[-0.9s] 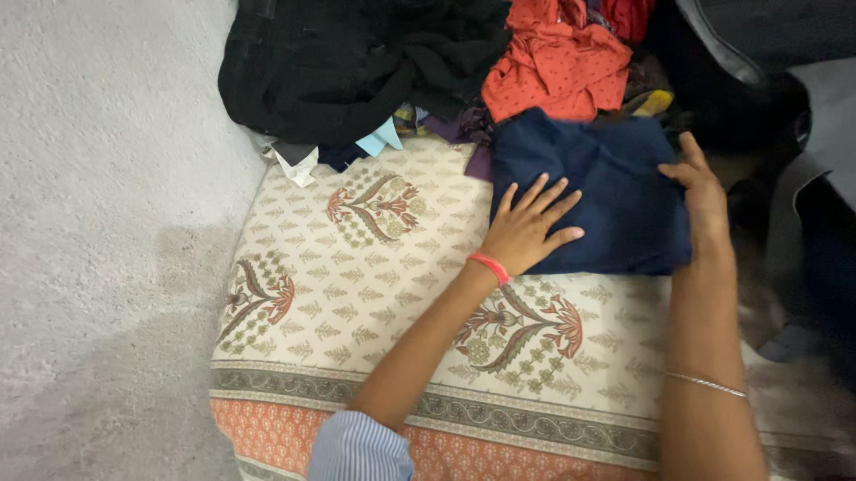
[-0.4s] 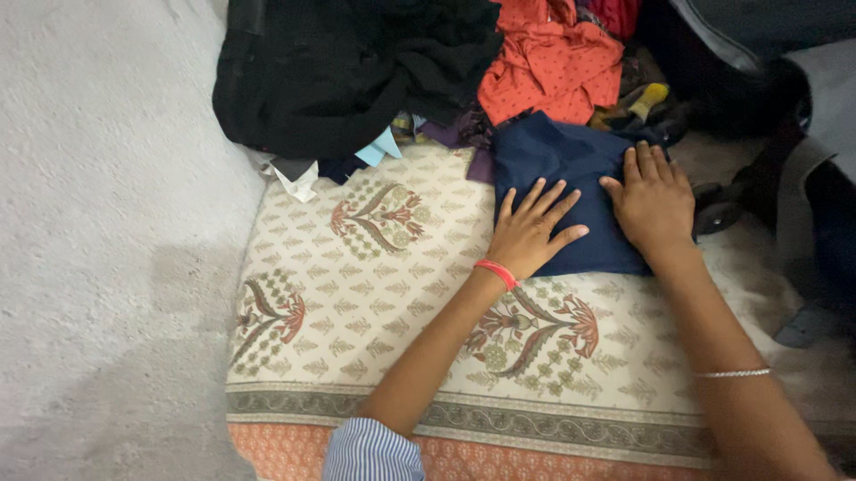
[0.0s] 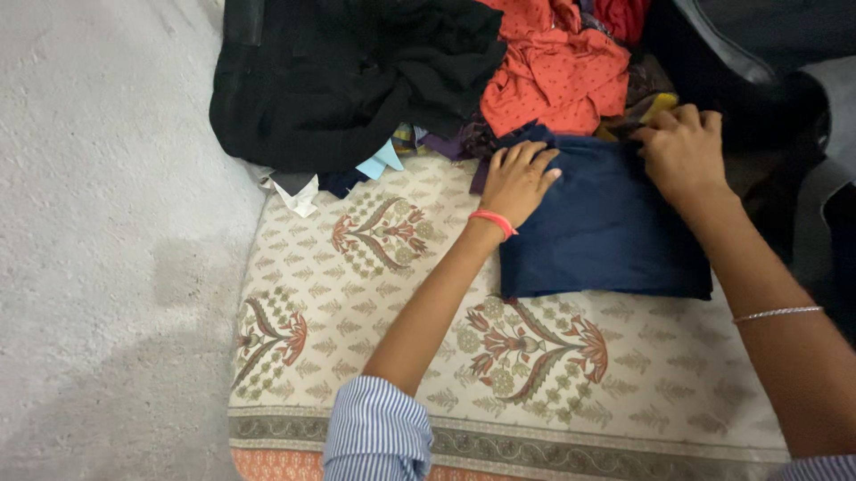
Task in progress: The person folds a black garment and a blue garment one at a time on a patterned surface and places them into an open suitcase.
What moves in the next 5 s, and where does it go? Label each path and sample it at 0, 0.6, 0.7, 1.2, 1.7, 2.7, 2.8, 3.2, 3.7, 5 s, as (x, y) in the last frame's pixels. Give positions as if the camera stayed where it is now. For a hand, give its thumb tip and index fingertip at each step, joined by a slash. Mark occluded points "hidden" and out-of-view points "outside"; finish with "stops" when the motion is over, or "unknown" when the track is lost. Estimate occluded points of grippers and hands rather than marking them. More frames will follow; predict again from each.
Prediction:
folded navy blue garment: (602, 218) (589, 234) (590, 233) (601, 228) (598, 232) (593, 228) (593, 228) (591, 226) (591, 222) (593, 218)
left hand: (558, 176)/(555, 154) (560, 177)/(555, 151) (570, 183)/(565, 152) (559, 163)/(549, 162) (540, 161)/(528, 164) (557, 164)/(535, 156) (554, 166)/(530, 158) (546, 177)/(528, 181) (535, 186)/(512, 172) (517, 175)/(505, 180)
right hand: (646, 149)/(638, 135) (584, 170)/(602, 157) (587, 170)/(608, 163) (603, 149)/(626, 156) (600, 157)/(626, 156) (586, 151)/(601, 144) (587, 158)/(602, 146) (596, 151)/(610, 164) (618, 153)/(635, 144) (623, 173)/(649, 160)

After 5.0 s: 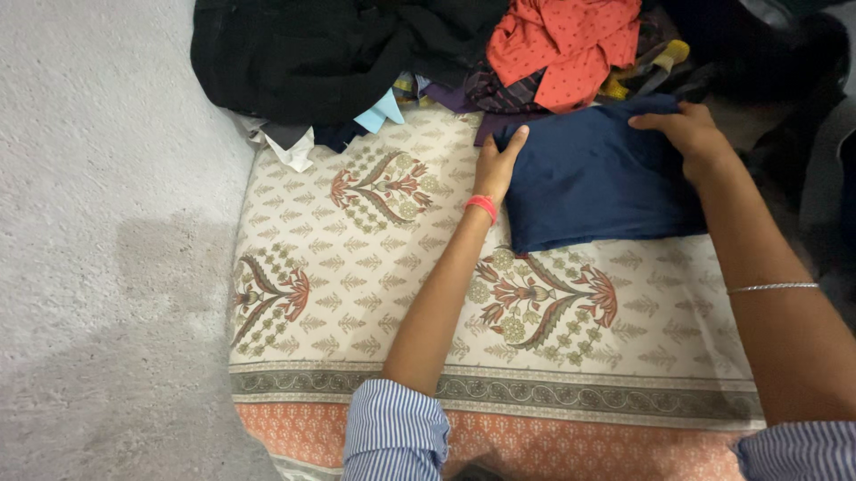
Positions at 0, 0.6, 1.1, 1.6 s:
folded navy blue garment: (602, 175) (606, 179) (592, 179) (689, 43)
left hand: (525, 128)/(510, 135) (520, 129)/(509, 132) (516, 127)/(491, 133) (569, 4)/outside
right hand: (635, 126)/(661, 113) (636, 130)/(667, 115) (627, 129)/(680, 111) outside

